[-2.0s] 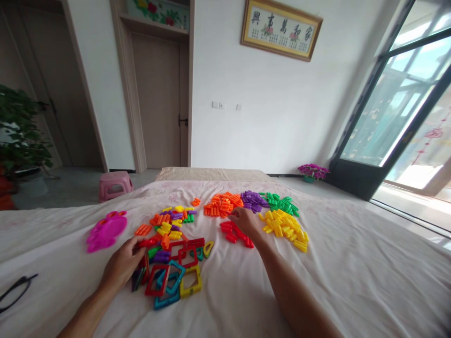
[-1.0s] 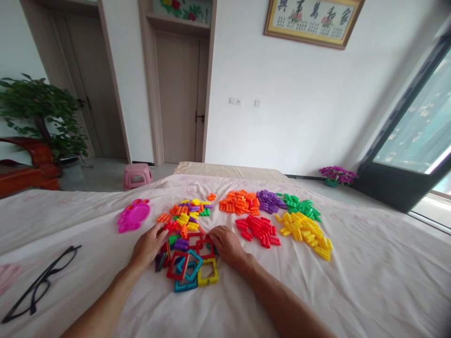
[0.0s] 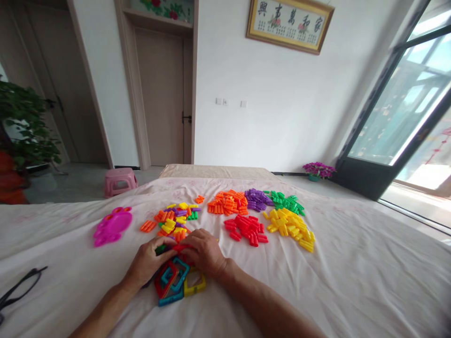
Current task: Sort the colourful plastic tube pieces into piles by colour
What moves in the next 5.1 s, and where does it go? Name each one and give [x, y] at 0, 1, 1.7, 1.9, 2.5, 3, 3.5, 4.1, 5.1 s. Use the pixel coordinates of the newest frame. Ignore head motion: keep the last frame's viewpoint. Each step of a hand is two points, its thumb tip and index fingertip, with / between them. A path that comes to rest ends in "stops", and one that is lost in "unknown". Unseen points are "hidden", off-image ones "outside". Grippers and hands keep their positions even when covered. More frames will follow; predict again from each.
orange tube piece: hidden hidden hidden hidden [179, 231] [219, 207] hidden hidden hidden
purple tube piece: hidden hidden hidden hidden [173, 241] [173, 241] [173, 241] hidden [241, 194]
left hand: [176, 248]/[175, 244] [153, 236]/[156, 235] [156, 237]/[159, 237] [155, 236]/[160, 236] [156, 235]/[160, 235] [156, 236]/[161, 235] [156, 236]/[161, 235] [162, 241]/[164, 238] [162, 245]/[163, 238]
right hand: [181, 251]/[180, 244] [237, 212]/[236, 217] [200, 238]/[202, 244] [197, 238]/[193, 235] [183, 230]/[181, 228] [217, 202]/[217, 202] [194, 223]/[188, 221] [177, 243]/[176, 243] [239, 197]/[238, 197]

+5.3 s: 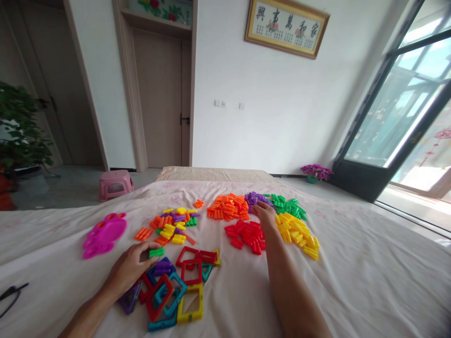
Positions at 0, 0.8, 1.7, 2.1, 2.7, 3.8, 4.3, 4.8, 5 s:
purple tube piece: [162, 268] [162, 268] [162, 268] [162, 268] [162, 268] [159, 266] [209, 213] hidden hidden
left hand: [157, 256]/[159, 247] [152, 246]/[152, 242] stops
right hand: [253, 204]/[254, 202] [241, 203]/[237, 199] unknown

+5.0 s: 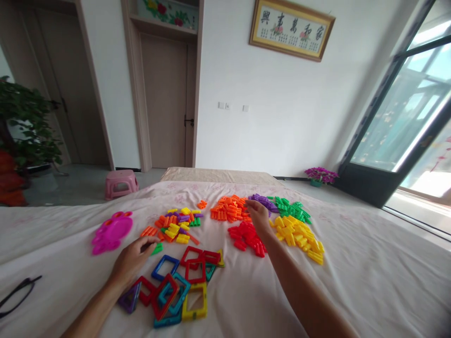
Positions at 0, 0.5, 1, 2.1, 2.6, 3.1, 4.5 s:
purple tube piece: [198, 216] [198, 216] [198, 218] [262, 206] hidden hidden hidden
right hand: [248, 208]/[245, 201] [203, 220]/[198, 210] [202, 221]/[201, 218] [261, 205]/[260, 203] [199, 232]/[194, 223] [199, 231]/[198, 231] unknown

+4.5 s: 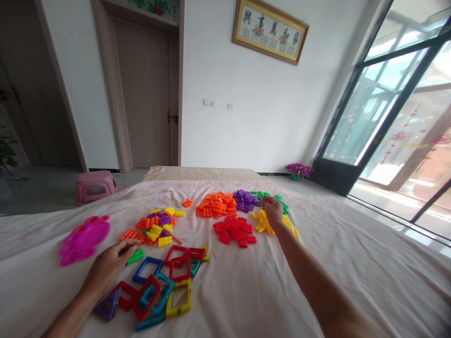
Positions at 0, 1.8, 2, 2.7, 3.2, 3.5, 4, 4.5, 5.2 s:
purple tube piece: [166, 219] [245, 199] hidden hidden hidden hidden hidden hidden hidden
yellow tube piece: hidden [166, 225] [166, 225] [166, 225] [167, 227] [213, 207] [277, 214] hidden hidden

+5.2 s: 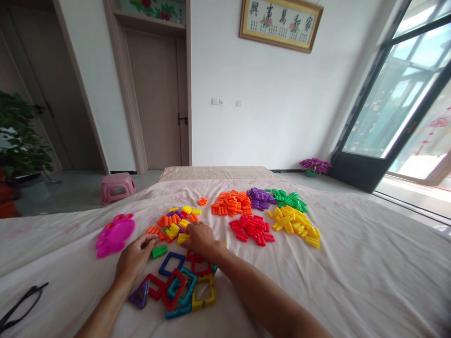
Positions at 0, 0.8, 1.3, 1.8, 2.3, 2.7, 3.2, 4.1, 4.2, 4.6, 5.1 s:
yellow tube piece: [183, 238] [287, 211] hidden hidden hidden hidden hidden hidden hidden hidden hidden
yellow tube piece: [173, 230] [173, 230] [173, 230] [173, 230] [178, 228] [227, 207] [293, 213] hidden hidden hidden hidden
purple tube piece: hidden hidden hidden hidden hidden [180, 230] [180, 230] [181, 229] [180, 229] [225, 201] [244, 208]
right hand: [182, 244]/[187, 234] [286, 212]/[291, 210] [250, 220]/[245, 217] [179, 231]/[182, 227] [186, 230]/[186, 226] [231, 212]/[232, 209] [291, 210]/[295, 208] [182, 234]/[185, 229] [182, 234]/[185, 230] [228, 204]/[228, 209] [264, 202]/[262, 203]

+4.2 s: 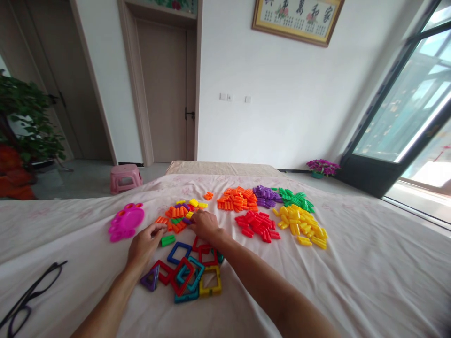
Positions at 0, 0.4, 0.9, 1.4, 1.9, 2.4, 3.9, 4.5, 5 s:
purple tube piece: [187, 221] [232, 196] [251, 205] [269, 213] stops
orange tube piece: hidden [200, 211] [200, 211] [200, 211] [197, 210] [237, 191] hidden hidden hidden
left hand: [165, 228]/[166, 228] [165, 229]/[166, 228] [165, 229]/[166, 228] [165, 229]/[166, 227] [164, 229]/[166, 227] [164, 228]/[166, 227] [181, 218]/[176, 209] [213, 198]/[211, 189] [211, 207]/[212, 206]
right hand: [190, 225]/[193, 222] [236, 200]/[236, 205] [272, 200]/[270, 201] [229, 208]/[224, 205] [200, 214]/[202, 210] [239, 194]/[238, 188] [222, 230]/[218, 234] stops

